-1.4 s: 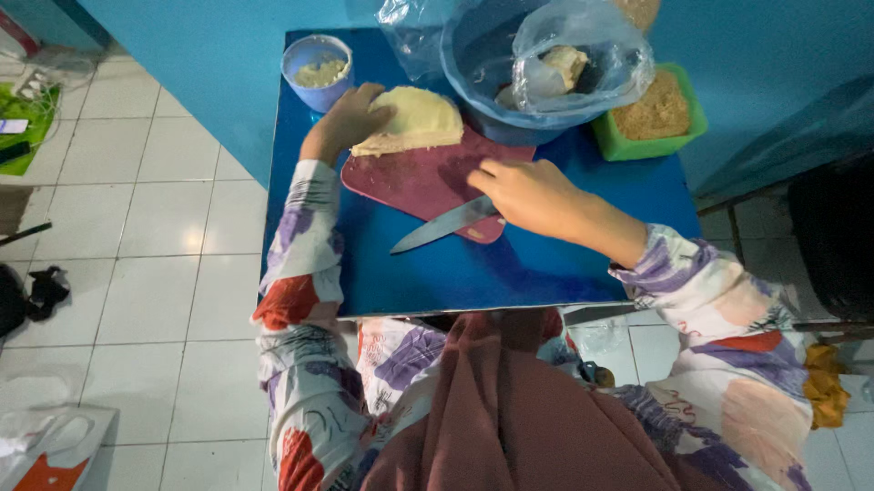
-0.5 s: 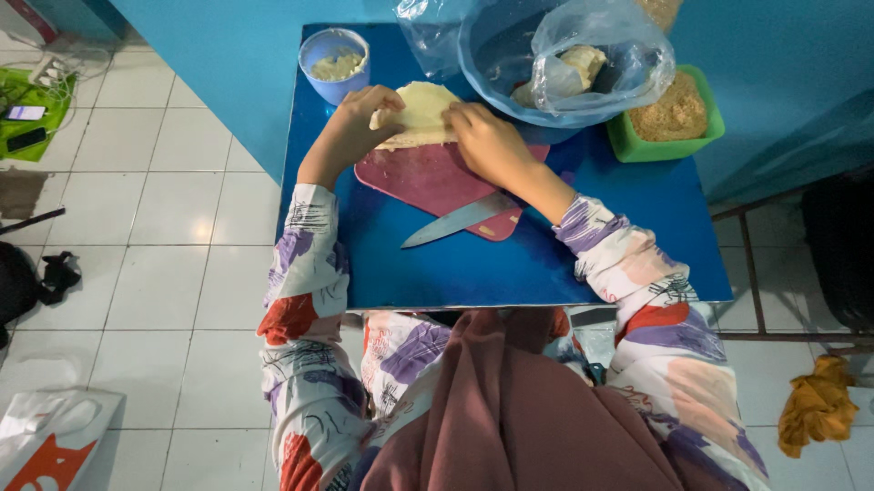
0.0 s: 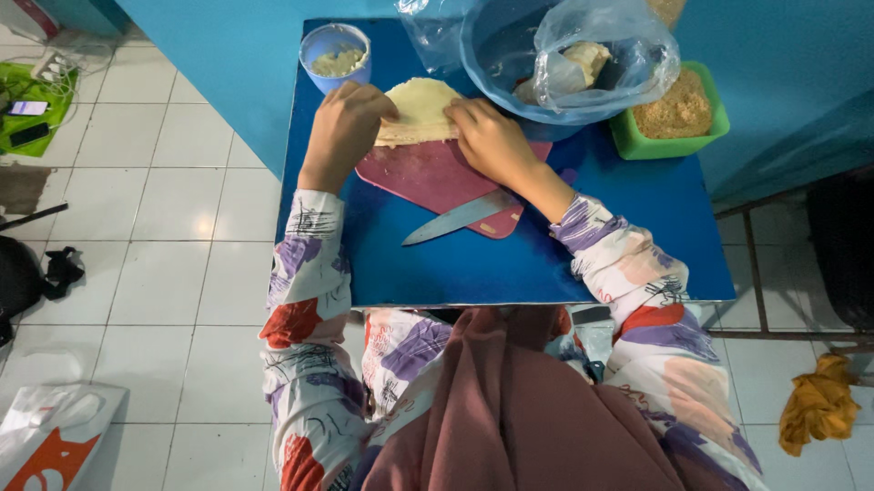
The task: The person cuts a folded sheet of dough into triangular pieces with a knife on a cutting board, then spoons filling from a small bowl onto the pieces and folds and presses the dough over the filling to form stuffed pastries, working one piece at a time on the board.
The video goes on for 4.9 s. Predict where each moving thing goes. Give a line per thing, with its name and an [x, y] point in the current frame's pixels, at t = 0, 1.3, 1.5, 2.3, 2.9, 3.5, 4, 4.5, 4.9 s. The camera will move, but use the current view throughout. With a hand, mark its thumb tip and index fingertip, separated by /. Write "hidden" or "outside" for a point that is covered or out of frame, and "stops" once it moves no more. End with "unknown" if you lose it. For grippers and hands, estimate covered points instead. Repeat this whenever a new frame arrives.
left hand: [378, 111]/[391, 114] [406, 134]/[408, 88] [424, 146]/[421, 85] [409, 140]/[415, 86] [367, 83]/[376, 73] [357, 103]/[367, 98] [365, 119]/[366, 105] [368, 117]/[372, 90] [368, 123]/[390, 86]
right hand: [460, 131]/[450, 113] [471, 133]/[464, 108] [460, 136]/[457, 104] [464, 130]/[461, 111] [492, 145]/[472, 89] [498, 138]/[485, 101] [482, 119]/[467, 93] [468, 124]/[463, 84] [463, 132]/[433, 109]

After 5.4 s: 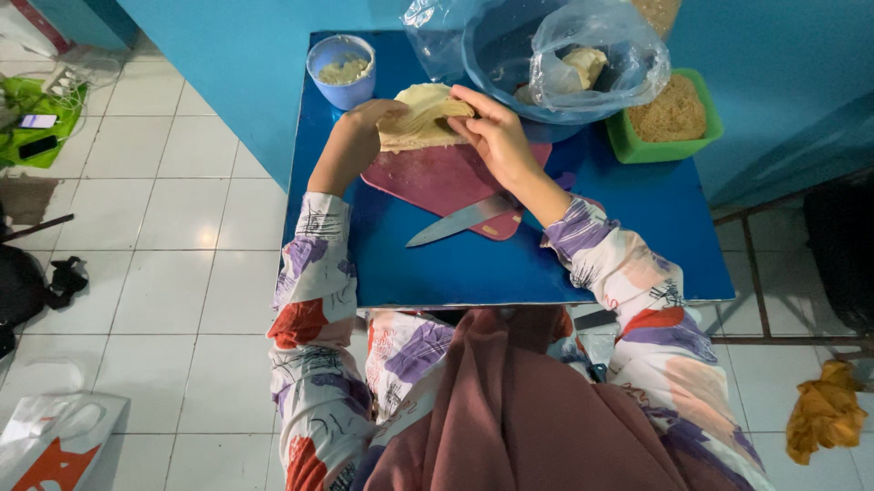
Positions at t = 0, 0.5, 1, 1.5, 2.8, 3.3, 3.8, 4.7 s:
left hand: [376, 126]/[401, 108] [407, 132]/[413, 103] [396, 130]/[401, 111] [395, 138]/[397, 118] [402, 124]/[381, 116] [388, 114]/[385, 116] [388, 112]/[380, 112] [405, 120]/[383, 124]
right hand: [470, 124]/[455, 90] [471, 119]/[458, 90] [474, 123]/[462, 111] [471, 127]/[457, 120] [487, 126]/[470, 96] [480, 126]/[458, 108] [469, 135]/[457, 109] [455, 143]/[446, 116]

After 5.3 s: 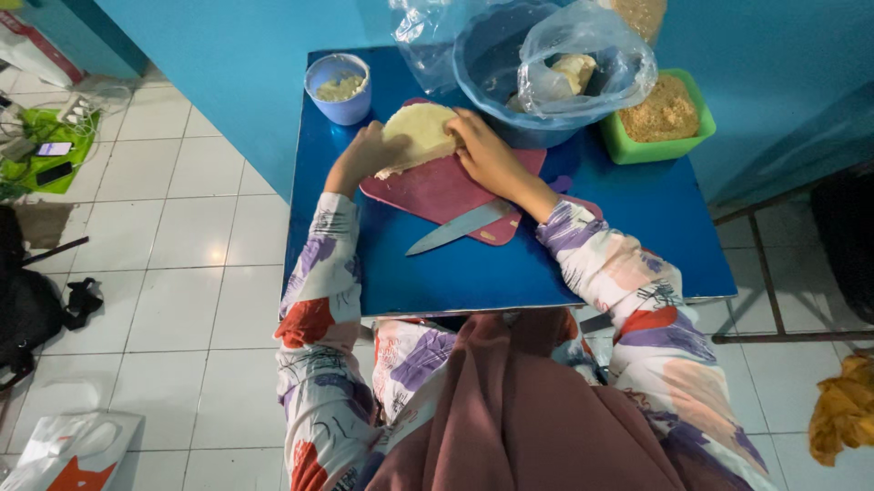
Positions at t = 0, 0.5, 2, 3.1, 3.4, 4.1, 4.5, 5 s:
knife with purple handle: [485, 214] [485, 214] [464, 138] [440, 163] stops
folded sheets of dough: [417, 135] [429, 144] [426, 147] [432, 147] [435, 144] [441, 139] stops
left hand: [410, 147]/[416, 135] [407, 156]/[419, 134] [413, 157]/[407, 119] [415, 157]/[407, 132] stops
right hand: [457, 150]/[447, 128] [520, 198]/[516, 192] [507, 180]/[490, 137] [481, 220]/[456, 170] [483, 219]/[460, 166] [481, 216]/[462, 168] [480, 215]/[460, 165] [480, 205]/[460, 165]

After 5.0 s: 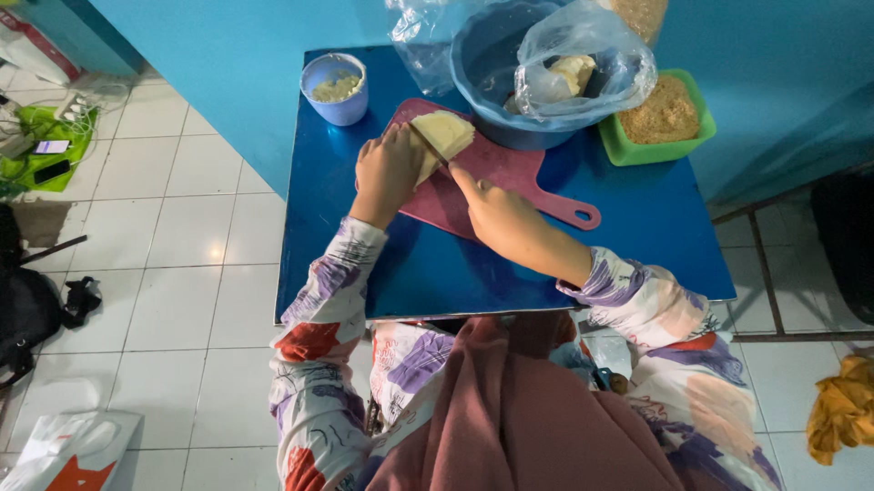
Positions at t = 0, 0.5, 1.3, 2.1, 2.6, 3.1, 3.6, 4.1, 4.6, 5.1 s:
knife with purple handle: [442, 160] [439, 152] [439, 155] [449, 155] [444, 153] [432, 141] [449, 156] [434, 142] [453, 166] [447, 160]
left hand: [419, 152]/[407, 126] [418, 139]/[400, 117] [420, 147]/[401, 121] [418, 137]/[406, 122] [423, 141]/[408, 121] [422, 139]/[409, 126] [436, 143]/[416, 122] [430, 135]/[413, 124] stops
right hand: [478, 206]/[458, 165] [476, 189]/[455, 154] [478, 204]/[454, 161] [470, 186]/[484, 179] [460, 174]/[474, 184] [454, 170]/[464, 185] [465, 180]/[485, 187] [449, 164]/[461, 169] [475, 191]/[489, 194] [460, 178]/[470, 176]

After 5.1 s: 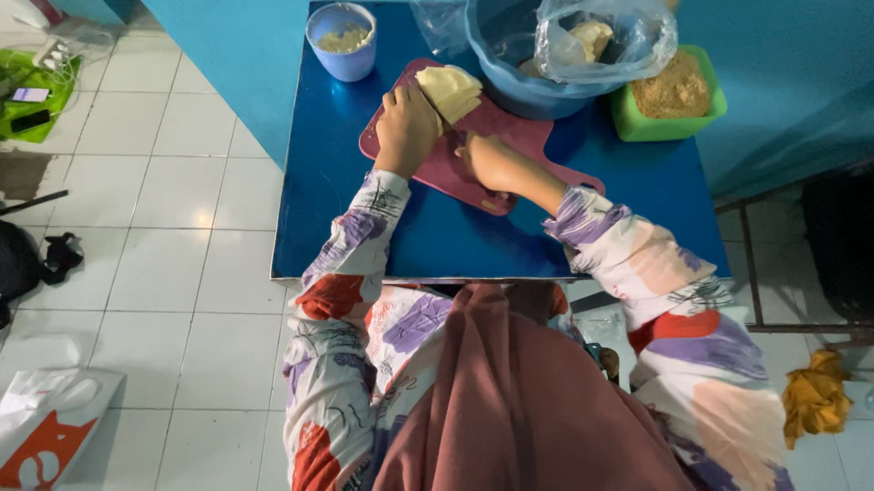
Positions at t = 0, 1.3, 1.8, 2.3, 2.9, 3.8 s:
knife with purple handle: [449, 131] [461, 145] [468, 147] [451, 137] [441, 131] [482, 140]
wedge of layered dough: hidden hidden [419, 133] [422, 133] [410, 143] [428, 90]
left hand: [429, 104]/[416, 95] [425, 107]/[413, 98] [417, 118]/[408, 110] [418, 115]/[409, 101] [405, 121]/[409, 101] [432, 104]/[425, 53]
right hand: [462, 150]/[472, 150] [485, 176]/[500, 188] [501, 191]/[513, 189] [468, 168]/[479, 177] [452, 156]/[464, 151] [479, 154]/[484, 100]

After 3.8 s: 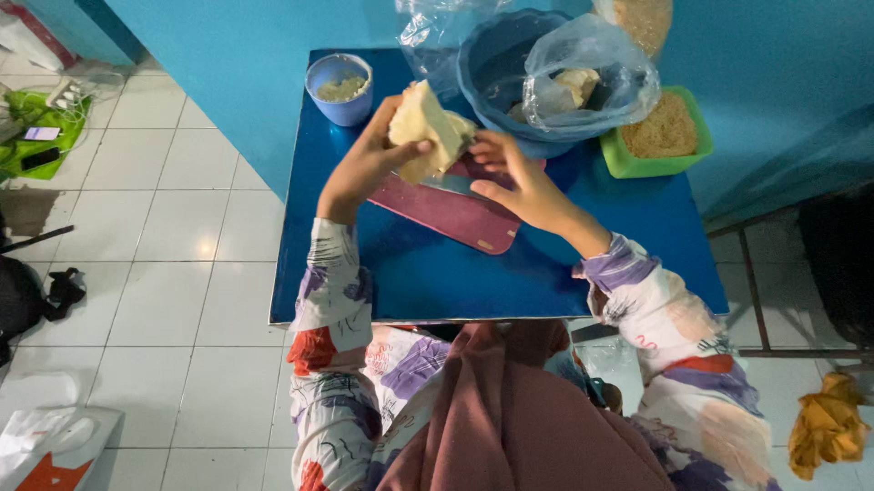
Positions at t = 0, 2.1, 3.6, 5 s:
folded sheets of dough: [447, 138] [447, 138] [448, 150] [419, 151]
wedge of layered dough: [425, 131] hidden [627, 250] [710, 248]
clear plastic bag of dough: [590, 78] [546, 79] [655, 243] [675, 245]
left hand: [429, 144]/[422, 97] [528, 41]/[522, 1] [447, 174]/[438, 137] [424, 178]/[403, 133]

